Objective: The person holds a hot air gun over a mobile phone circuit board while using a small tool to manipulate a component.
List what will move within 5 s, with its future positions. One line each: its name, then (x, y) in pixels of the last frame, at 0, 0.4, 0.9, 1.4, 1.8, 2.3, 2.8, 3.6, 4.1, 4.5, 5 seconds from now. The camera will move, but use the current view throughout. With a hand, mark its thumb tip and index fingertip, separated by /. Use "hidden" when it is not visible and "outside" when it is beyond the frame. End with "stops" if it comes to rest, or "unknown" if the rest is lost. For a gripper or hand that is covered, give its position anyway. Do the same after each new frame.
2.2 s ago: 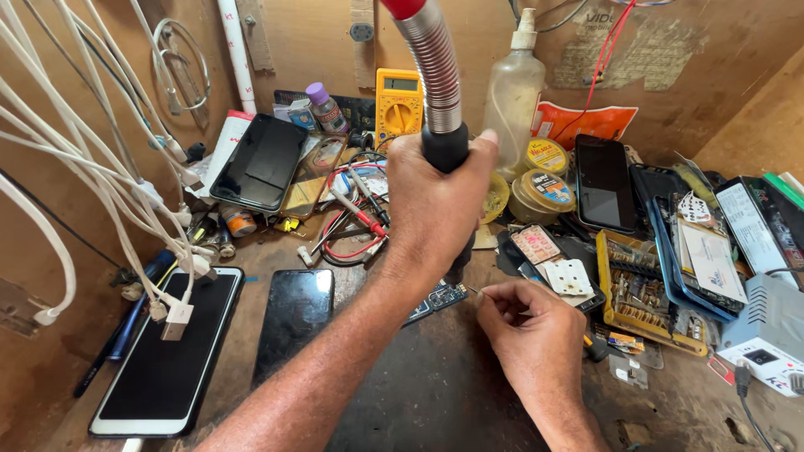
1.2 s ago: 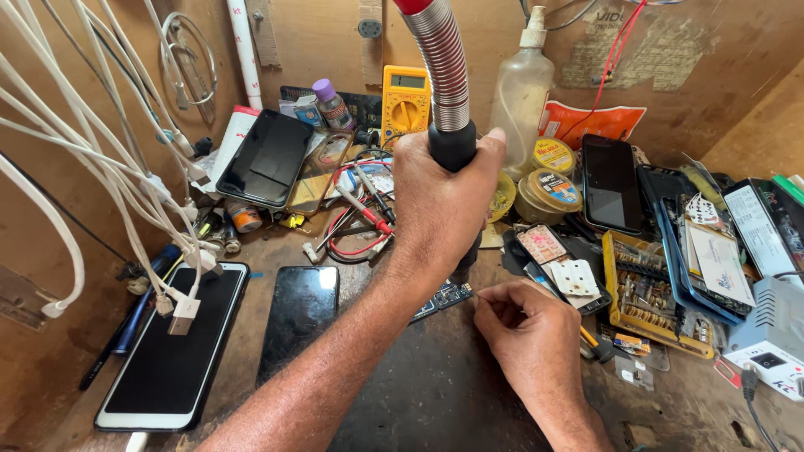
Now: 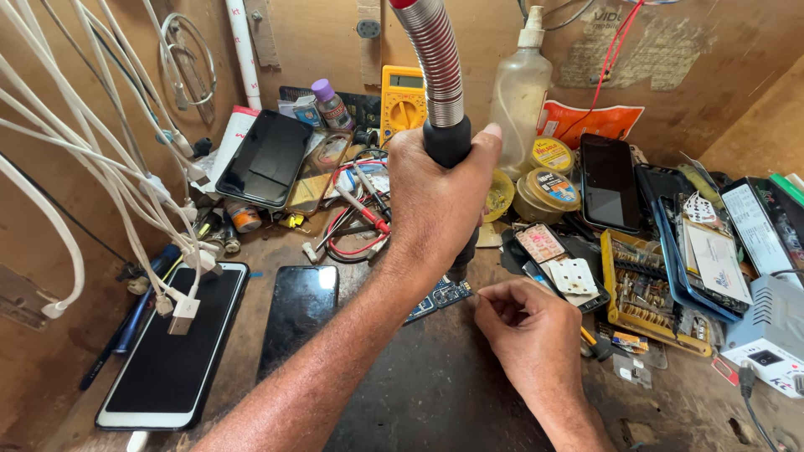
hot air gun with red hose: (447, 142) (450, 142) (449, 143) (460, 149) (465, 145) (434, 153) (452, 155) (457, 148) (439, 144) (438, 142) (449, 156)
left hand: (495, 129)/(485, 180) (498, 129)/(488, 181) (496, 131)/(488, 183) (504, 138)/(490, 183) (508, 136)/(494, 181) (492, 140)/(495, 165) (494, 139)/(484, 182) (501, 129)/(495, 175) (488, 129)/(481, 179) (489, 130)/(477, 179) (500, 137)/(499, 175)
right hand: (480, 302)/(483, 299) (480, 305)/(481, 302) (480, 304)/(482, 301) (496, 296)/(497, 291) stops

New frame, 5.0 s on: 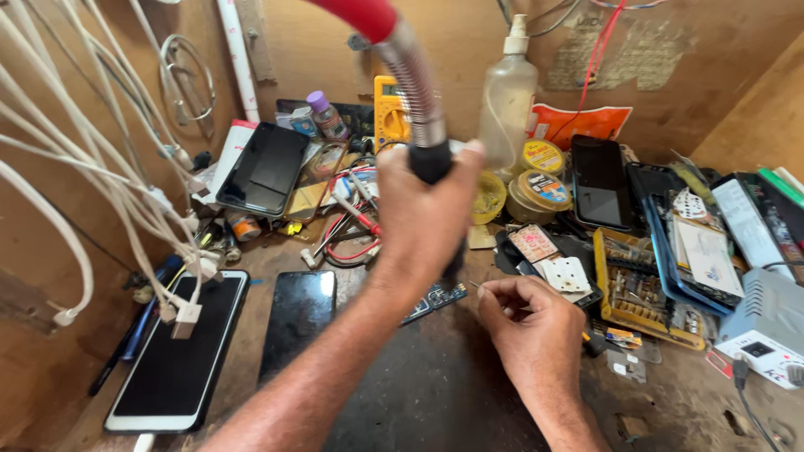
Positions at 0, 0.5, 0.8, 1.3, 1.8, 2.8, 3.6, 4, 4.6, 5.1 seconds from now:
hot air gun with red hose: (431, 162) (452, 156) (455, 160) (420, 152) (413, 159) (418, 151) (375, 172) (369, 167) (391, 173) (377, 162)
left hand: (478, 142)/(479, 178) (488, 145)/(480, 183) (494, 143)/(480, 185) (465, 133)/(457, 183) (461, 146)/(458, 183) (464, 135)/(457, 180) (425, 148)/(418, 193) (417, 155)/(409, 201) (436, 151)/(430, 198) (424, 150)/(415, 197)

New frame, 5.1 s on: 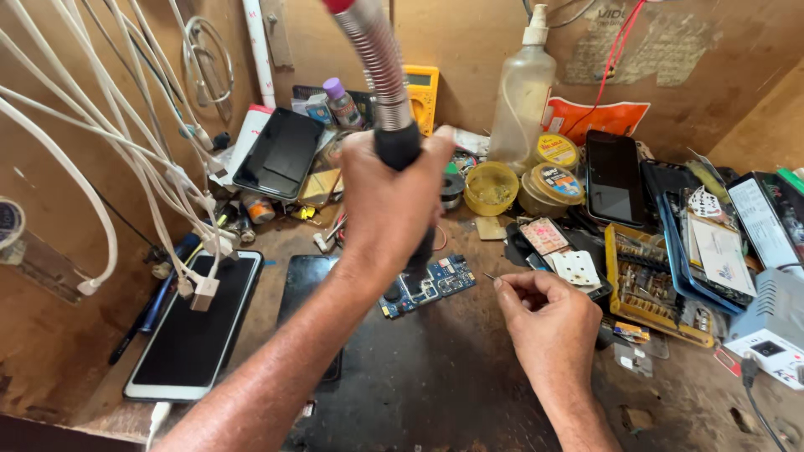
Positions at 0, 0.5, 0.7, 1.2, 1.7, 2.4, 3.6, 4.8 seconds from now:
hot air gun with red hose: (398, 146) (382, 144) (407, 144) (382, 143) (389, 148) (383, 144) (414, 126) (438, 132)
left hand: (445, 136)/(435, 182) (432, 132)/(427, 176) (446, 131)/(437, 180) (435, 130)/(428, 170) (433, 130)/(424, 170) (433, 130)/(426, 170) (453, 122)/(443, 167) (488, 121)/(477, 167)

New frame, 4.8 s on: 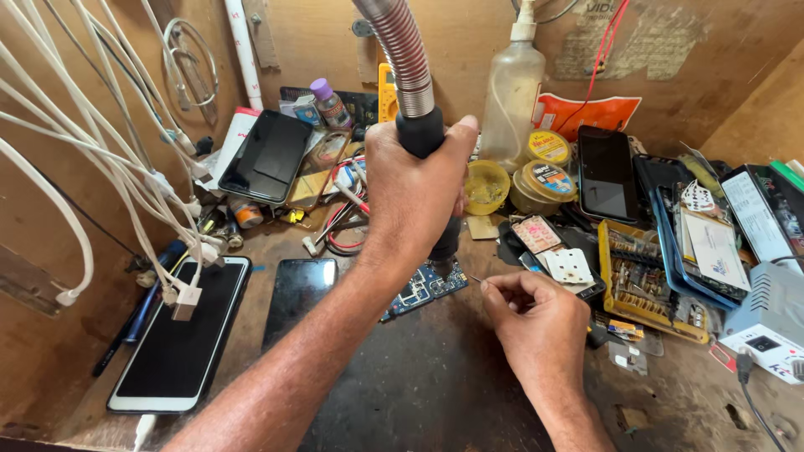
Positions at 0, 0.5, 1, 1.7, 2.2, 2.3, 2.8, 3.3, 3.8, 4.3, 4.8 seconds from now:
hot air gun with red hose: (421, 132) (436, 137) (443, 132) (455, 139) (442, 133) (449, 139) (458, 137) (447, 132) (460, 137) (444, 128) (432, 133)
left hand: (472, 120)/(462, 168) (481, 124)/(473, 168) (486, 121)/(469, 168) (495, 117)/(481, 163) (488, 131)/(481, 172) (489, 132)/(482, 172) (494, 130)/(485, 168) (491, 129)/(483, 170) (496, 119)/(486, 160) (489, 127)/(482, 171) (476, 120)/(467, 171)

